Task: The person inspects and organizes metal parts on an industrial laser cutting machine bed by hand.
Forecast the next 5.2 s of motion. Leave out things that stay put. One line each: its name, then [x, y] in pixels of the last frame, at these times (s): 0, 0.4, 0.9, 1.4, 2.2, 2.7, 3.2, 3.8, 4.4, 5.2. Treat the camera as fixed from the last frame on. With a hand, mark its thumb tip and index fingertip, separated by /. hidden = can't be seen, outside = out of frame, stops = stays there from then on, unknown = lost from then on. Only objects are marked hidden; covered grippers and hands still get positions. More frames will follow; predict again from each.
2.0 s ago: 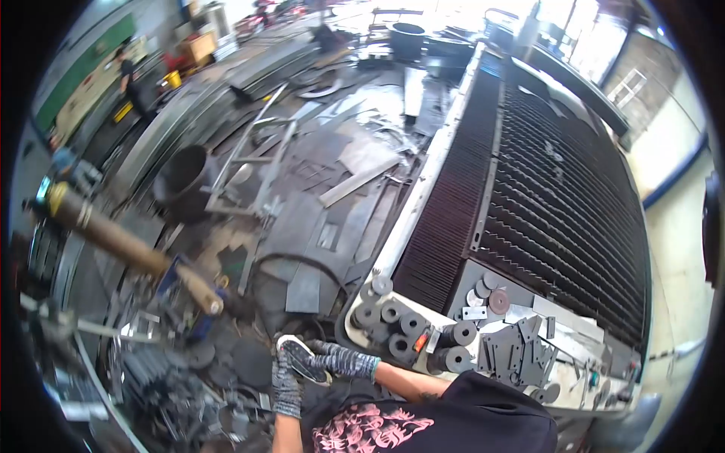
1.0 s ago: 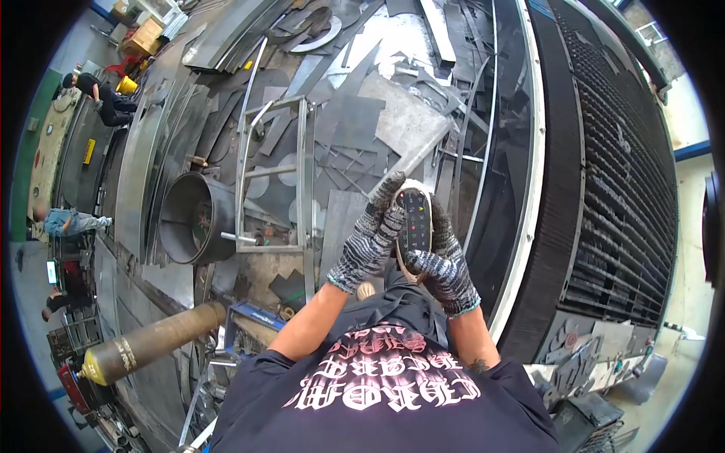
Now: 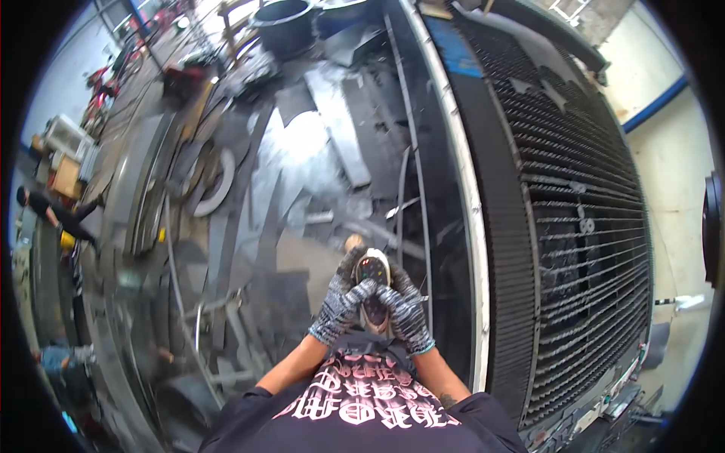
black and white handheld remote control: [374, 290] [387, 116] [399, 31] outside outside outside outside outside outside [434, 44]
left hand: [372, 285]/[360, 250] [383, 111]/[375, 93] [357, 55]/[355, 58] [320, 72]/[318, 80] [329, 38]/[328, 44] [333, 51]/[332, 55] [345, 29]/[344, 33] [356, 18]/[355, 22] [361, 19]/[360, 22] outside
right hand: [379, 292]/[383, 264] [393, 114]/[393, 102] [404, 28]/[402, 27] outside outside outside outside outside outside [436, 42]/[440, 47]

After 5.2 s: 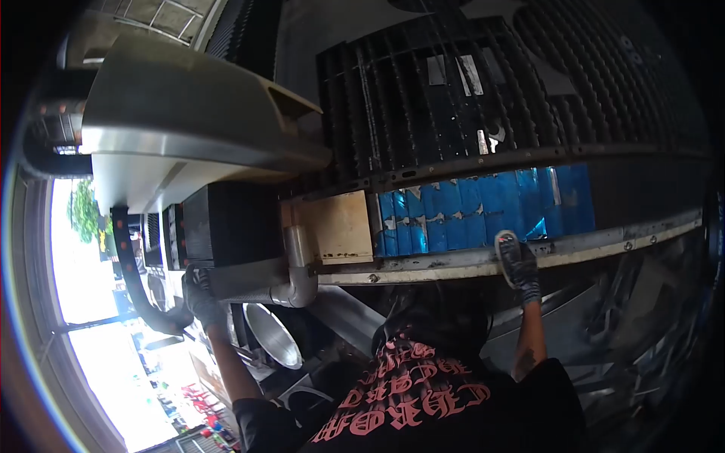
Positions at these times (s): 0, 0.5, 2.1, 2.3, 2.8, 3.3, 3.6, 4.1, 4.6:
black and white handheld remote control: [510, 257] [536, 263] [535, 259] [536, 257] [539, 254] [542, 255] [536, 258] [533, 258] [524, 249]
left hand: [201, 271]/[191, 267] [204, 264]/[195, 270] [295, 277]/[286, 271] [371, 282]/[358, 274] [389, 289]/[382, 276] [387, 288]/[381, 276] [386, 286]/[382, 276] [382, 284]/[383, 275] [355, 278]/[353, 272]
right hand: [504, 253]/[507, 240] [532, 252]/[538, 246] [530, 240]/[523, 238] [529, 237]/[524, 235] [535, 231]/[526, 229] [549, 236]/[529, 228] [536, 236]/[528, 235] [528, 237]/[530, 238] [521, 233]/[517, 229]

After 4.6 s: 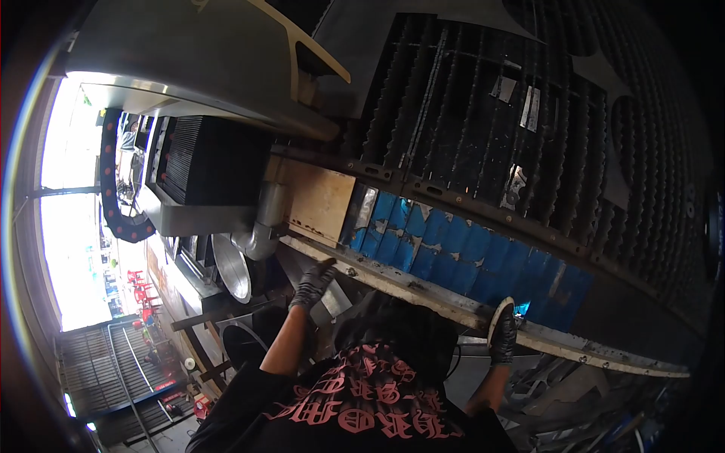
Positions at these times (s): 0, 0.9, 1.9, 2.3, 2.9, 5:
black and white handheld remote control: [501, 323] [460, 238] [451, 225] [413, 222] [422, 220] [462, 302]
left hand: [332, 270]/[333, 261] [162, 207]/[156, 209] [157, 212]/[157, 215] [150, 230]/[149, 230] [145, 243]/[144, 242] [322, 250]/[323, 240]
right hand: [507, 310]/[505, 300] [460, 242]/[464, 216] [442, 224]/[450, 208] [409, 230]/[408, 211] [420, 227]/[420, 210] [459, 310]/[462, 290]

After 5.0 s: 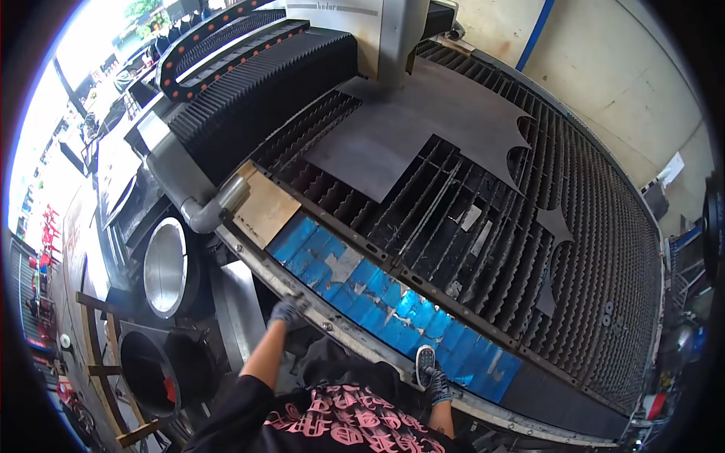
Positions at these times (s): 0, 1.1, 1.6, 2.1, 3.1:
black and white handheld remote control: [426, 367] [425, 377] [422, 375] [425, 374] [473, 338]
left hand: [300, 298]/[300, 289] [314, 339]/[307, 335] [341, 335]/[332, 333] [340, 340]/[333, 337] [342, 329]/[335, 331]
right hand: [425, 372]/[425, 359] [426, 379]/[422, 371] [423, 379]/[421, 370] [427, 377]/[425, 368] [479, 340]/[473, 326]

